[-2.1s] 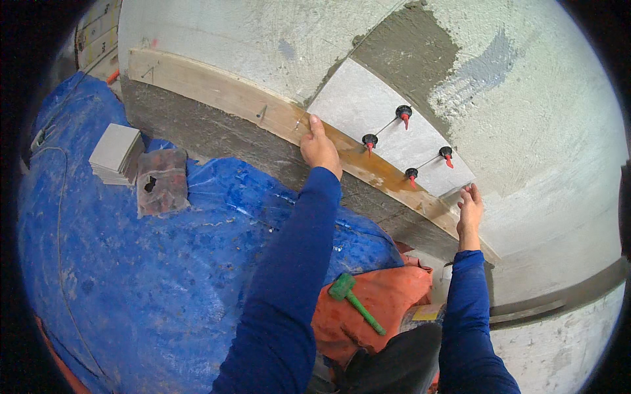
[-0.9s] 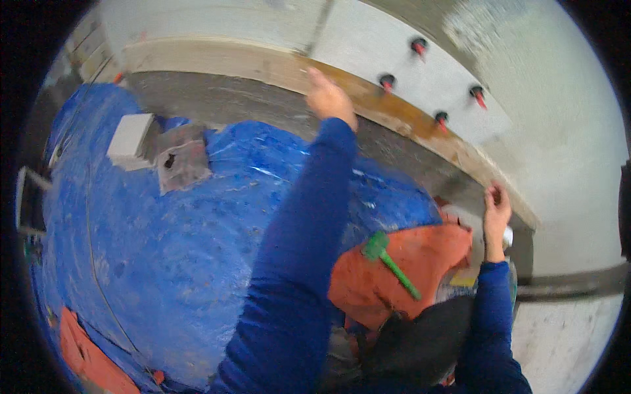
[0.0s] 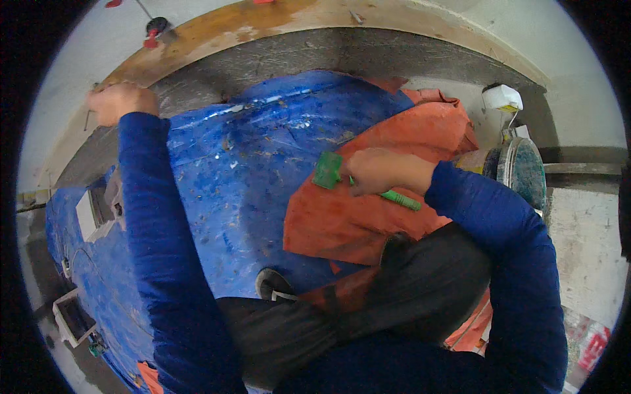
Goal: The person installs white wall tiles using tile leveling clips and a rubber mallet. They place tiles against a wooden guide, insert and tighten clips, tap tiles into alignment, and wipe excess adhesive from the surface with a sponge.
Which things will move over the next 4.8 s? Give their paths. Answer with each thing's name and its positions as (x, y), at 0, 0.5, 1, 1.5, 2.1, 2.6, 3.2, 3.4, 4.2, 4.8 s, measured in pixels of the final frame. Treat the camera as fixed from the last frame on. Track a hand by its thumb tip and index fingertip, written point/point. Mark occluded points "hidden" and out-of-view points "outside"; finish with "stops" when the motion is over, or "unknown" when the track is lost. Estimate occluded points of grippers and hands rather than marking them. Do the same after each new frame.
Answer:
square white wall tile: (86, 215) (86, 215) (86, 215) (86, 215) (86, 215) (86, 215) (86, 219) (58, 235) (30, 231) (39, 180)
orange-handled trowel: (57, 176) (57, 176) (57, 176) (57, 176) (57, 176) (57, 176) (57, 176) (57, 176) (71, 150) (80, 110)
left hand: (107, 78)/(111, 76) (69, 156)/(68, 159) (163, 314)/(171, 320) outside outside (95, 286)/(99, 282) (90, 225)/(99, 225) (66, 241)/(82, 234) (34, 239)/(37, 221) (35, 190)/(40, 176)
right hand: (355, 191)/(353, 182) (478, 111)/(481, 116) (479, 230)/(477, 220) (511, 228)/(523, 204) (119, 314)/(113, 282) (104, 221)/(113, 201) (102, 221)/(110, 209) (66, 249)/(67, 238) (68, 165)/(73, 156) (75, 118)/(81, 114)

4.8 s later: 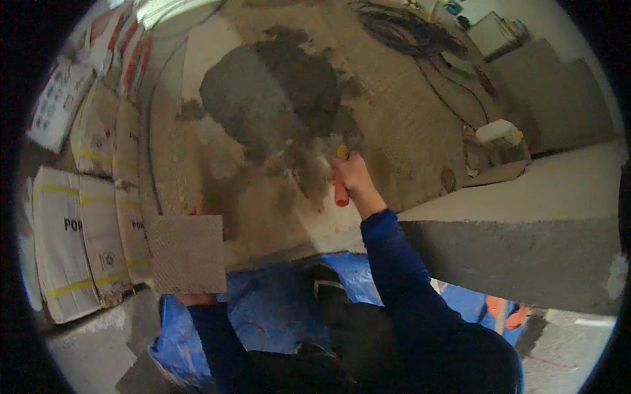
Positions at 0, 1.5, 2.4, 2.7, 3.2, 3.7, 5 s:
square white wall tile: (188, 254) (228, 209) (230, 212) (217, 210) (196, 222) (208, 221) (211, 223)
orange-handled trowel: (342, 152) (310, 155) (288, 223) (314, 233) (288, 144) (291, 133) (309, 189)
left hand: (162, 275)/(175, 241) (200, 221)/(210, 201) (199, 223)/(204, 201) (186, 228)/(192, 206) (174, 245)/(180, 227) (181, 242)/(189, 223) (196, 228)/(204, 197)
right hand: (333, 161)/(338, 158) (334, 205)/(329, 165) (312, 240)/(304, 223) (333, 248)/(326, 230) (296, 142)/(291, 149) (310, 156)/(301, 149) (347, 232)/(343, 197)

